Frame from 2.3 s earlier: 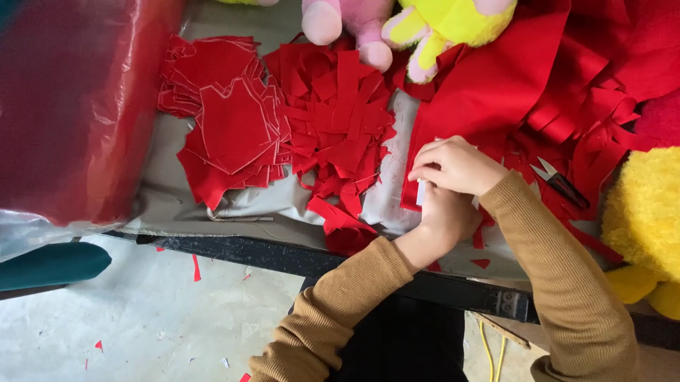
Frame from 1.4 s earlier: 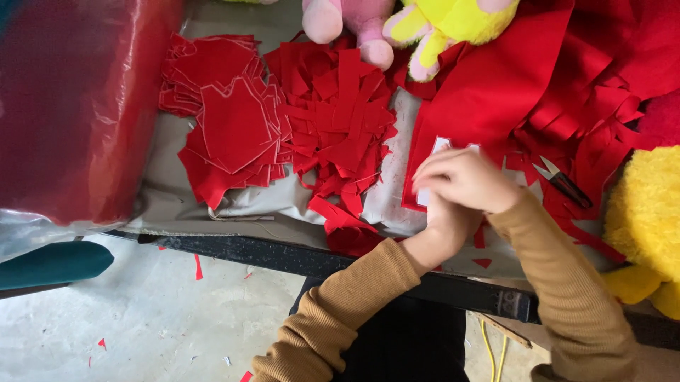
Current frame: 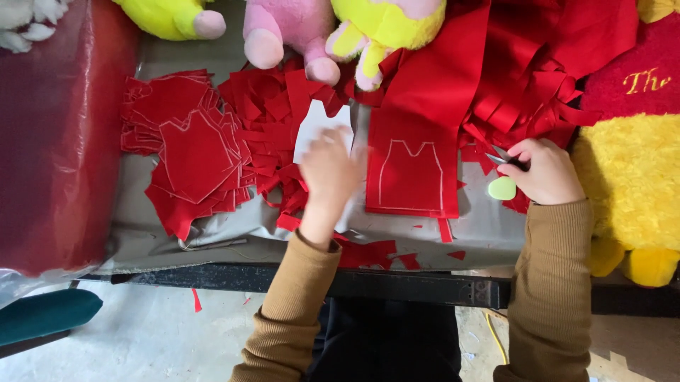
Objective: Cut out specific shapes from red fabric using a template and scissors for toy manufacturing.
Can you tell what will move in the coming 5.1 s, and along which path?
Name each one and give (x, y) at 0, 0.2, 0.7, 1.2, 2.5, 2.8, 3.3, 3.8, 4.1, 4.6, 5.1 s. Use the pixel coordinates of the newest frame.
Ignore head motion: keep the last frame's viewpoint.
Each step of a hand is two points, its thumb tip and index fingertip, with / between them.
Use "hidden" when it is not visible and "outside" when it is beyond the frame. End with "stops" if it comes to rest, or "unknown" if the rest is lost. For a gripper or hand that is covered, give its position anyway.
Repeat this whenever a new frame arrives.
white paper template: (322, 132) (317, 152) stops
black thread snips: (508, 160) (513, 159) (515, 147) (425, 208) (395, 220) (444, 195) (439, 200) (438, 201) (434, 203) (437, 203) (439, 203)
long red fabric sheet with chalk outline: (425, 117) (425, 117) (423, 119) (420, 112) (419, 98) (421, 98) (419, 100) stops
left hand: (367, 145)/(334, 132) (407, 213)/(388, 147) (386, 206)/(404, 181) (396, 162)/(397, 139) (394, 151)/(388, 140) (413, 174)/(406, 168) (412, 181)/(412, 177) (412, 176)/(411, 175) (413, 177)/(411, 177) stops
right hand: (501, 167)/(510, 157) (506, 168)/(517, 155) (518, 136)/(515, 132) (429, 207)/(423, 220) (394, 224)/(378, 224) (445, 189)/(431, 184) (436, 199)/(418, 201) (439, 196)/(422, 195) (435, 201)/(417, 191) (441, 198)/(422, 194) (444, 196)/(426, 200)

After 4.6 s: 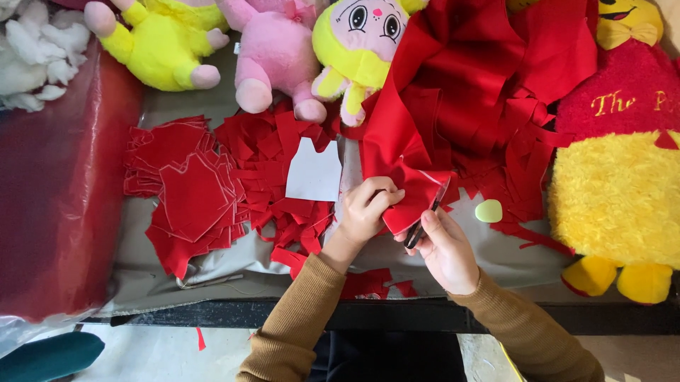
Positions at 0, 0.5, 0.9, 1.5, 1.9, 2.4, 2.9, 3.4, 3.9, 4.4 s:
black thread snips: (425, 218) (427, 218) (426, 218) (424, 220) (453, 211) (445, 197) (442, 173) (466, 166) (404, 225) (417, 214)
long red fabric sheet with chalk outline: (399, 127) (399, 128) (399, 126) (397, 128) (402, 132) (397, 134) (375, 121) (384, 135) (373, 131) (382, 134)
left hand: (401, 195)/(401, 196) (402, 196)/(402, 197) (400, 190)/(398, 192) (400, 190)/(395, 192) (383, 191)/(366, 187) (336, 172)/(386, 209) (348, 164)/(360, 160) (389, 199)/(412, 189) (371, 175)/(382, 185) (407, 188)/(401, 175)
right hand: (429, 213)/(412, 210) (432, 211)/(416, 215) (429, 212)/(413, 216) (430, 211)/(414, 213) (453, 202)/(442, 201) (433, 204)/(432, 202) (443, 188)/(442, 167) (461, 173)/(460, 150) (400, 227)/(389, 218) (410, 224)/(413, 209)

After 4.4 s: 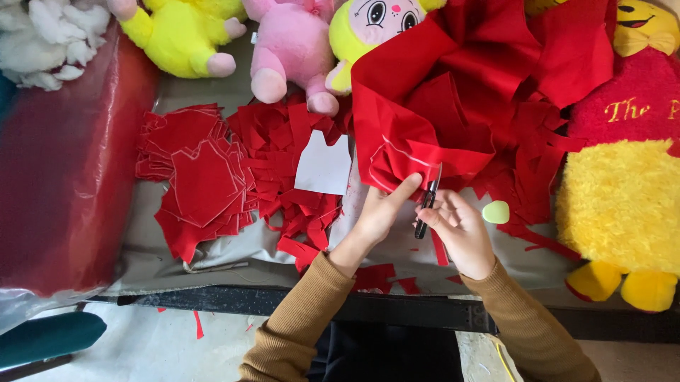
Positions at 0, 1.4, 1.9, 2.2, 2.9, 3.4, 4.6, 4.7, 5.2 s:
black thread snips: (428, 203) (432, 204) (431, 206) (433, 206) (439, 202) (438, 206) (440, 197) (436, 195) (442, 202)
left hand: (420, 176)/(414, 164) (427, 182)/(408, 159) (426, 184)/(409, 161) (426, 184)/(407, 161) (423, 179)/(410, 166) (428, 186)/(416, 172) (412, 178)/(395, 163) (405, 174)/(393, 161) (411, 176)/(402, 169)
right hand: (421, 213)/(425, 199) (424, 207)/(435, 208) (425, 208)/(436, 209) (425, 210)/(433, 212) (433, 205)/(436, 197) (433, 209)/(435, 200) (445, 206)/(430, 209) (446, 205)/(430, 212) (447, 203)/(430, 216)

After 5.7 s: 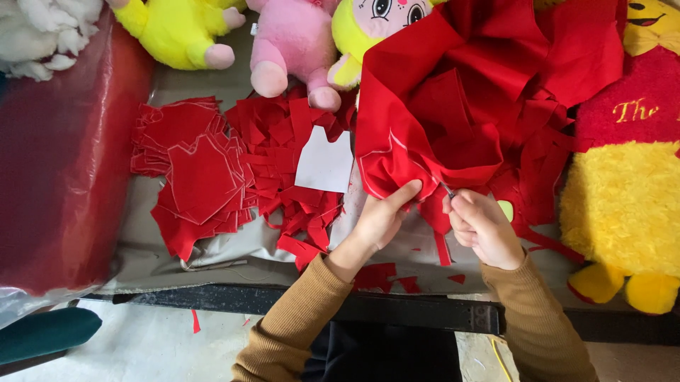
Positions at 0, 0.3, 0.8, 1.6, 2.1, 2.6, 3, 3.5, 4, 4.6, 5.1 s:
black thread snips: (448, 192) (516, 189) (507, 177) (468, 177) (489, 194) (473, 208) (465, 189) (426, 205) (425, 212) (432, 208) (432, 206)
long red fabric sheet with chalk outline: (402, 119) (404, 113) (430, 123) (423, 106) (420, 101) (421, 101) (419, 103) (409, 101) (411, 103) (416, 103) (417, 106)
left hand: (422, 179)/(410, 174) (390, 170)/(389, 175) (426, 207)/(428, 200) (390, 166)/(389, 162) (381, 163)/(382, 163) (397, 168)/(394, 159) (389, 178)/(388, 165) (394, 146)/(388, 148) (413, 166)/(402, 147) (417, 177)/(403, 152) (420, 202)/(408, 163)
right hand: (455, 198)/(445, 212) (486, 189)/(501, 198) (463, 183)/(493, 185) (458, 184)/(472, 183) (475, 195)/(461, 212) (443, 199)/(459, 205) (443, 191)/(451, 197) (438, 218)/(421, 226) (429, 220)/(420, 240) (437, 219)/(424, 234) (440, 214)/(422, 220)

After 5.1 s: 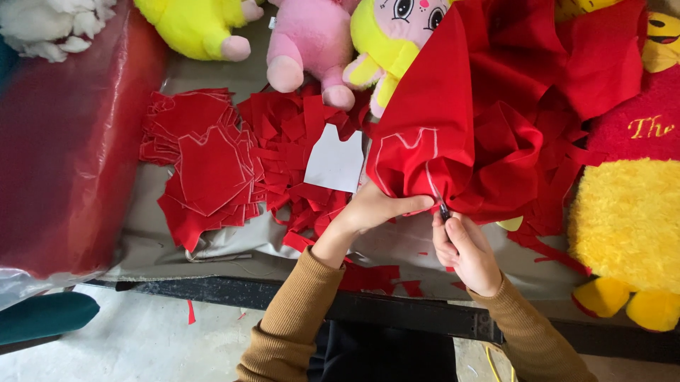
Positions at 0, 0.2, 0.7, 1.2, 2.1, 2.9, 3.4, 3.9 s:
black thread snips: (443, 210) (443, 210) (445, 211) (444, 209) (443, 204) (444, 203) (445, 203) (509, 229)
left hand: (433, 206)/(421, 166) (430, 210)/(419, 170) (431, 212)/(427, 184) (433, 208)/(428, 194) (432, 210)/(426, 189) (439, 220)/(433, 184) (436, 181)/(422, 169) (421, 180)/(406, 174)
right hand: (450, 219)/(432, 224) (451, 219)/(431, 229) (452, 218)/(437, 233) (450, 219)/(438, 234) (450, 218)/(441, 237) (451, 216)/(442, 232) (451, 216)/(441, 233) (508, 234)/(479, 231)

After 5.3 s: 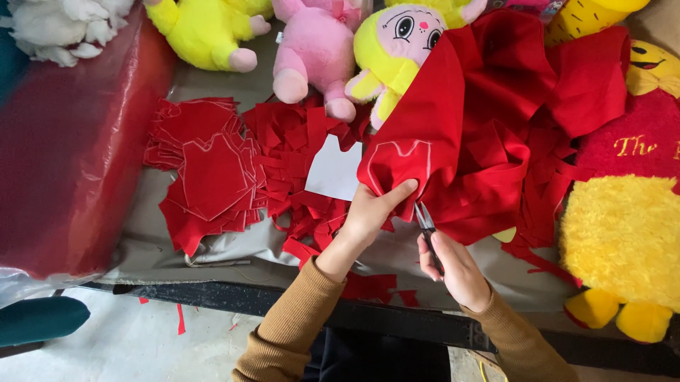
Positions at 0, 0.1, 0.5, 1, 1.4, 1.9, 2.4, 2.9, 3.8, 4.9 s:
black thread snips: (428, 230) (431, 228) (429, 234) (436, 235) (433, 225) (445, 221) (447, 214) (448, 213) (447, 218) (451, 214)
long red fabric sheet with chalk outline: (431, 121) (434, 121) (433, 122) (432, 118) (435, 120) (437, 123) (440, 125) (441, 124) stops
left hand: (423, 176)/(405, 168) (424, 176)/(403, 165) (423, 176)/(407, 171) (416, 175)/(406, 166) (424, 179)/(409, 165) (442, 191)/(426, 176) (448, 196)/(427, 179) (449, 196)/(429, 180) (446, 197)/(431, 183) (447, 204)/(436, 192)
right hand: (435, 234)/(417, 252) (437, 231)/(417, 248) (436, 234)/(419, 257) (444, 229)/(430, 257) (438, 229)/(419, 246) (449, 224)/(426, 241) (451, 216)/(435, 233) (452, 217)/(445, 238) (450, 220)/(437, 246) (453, 218)/(445, 239)

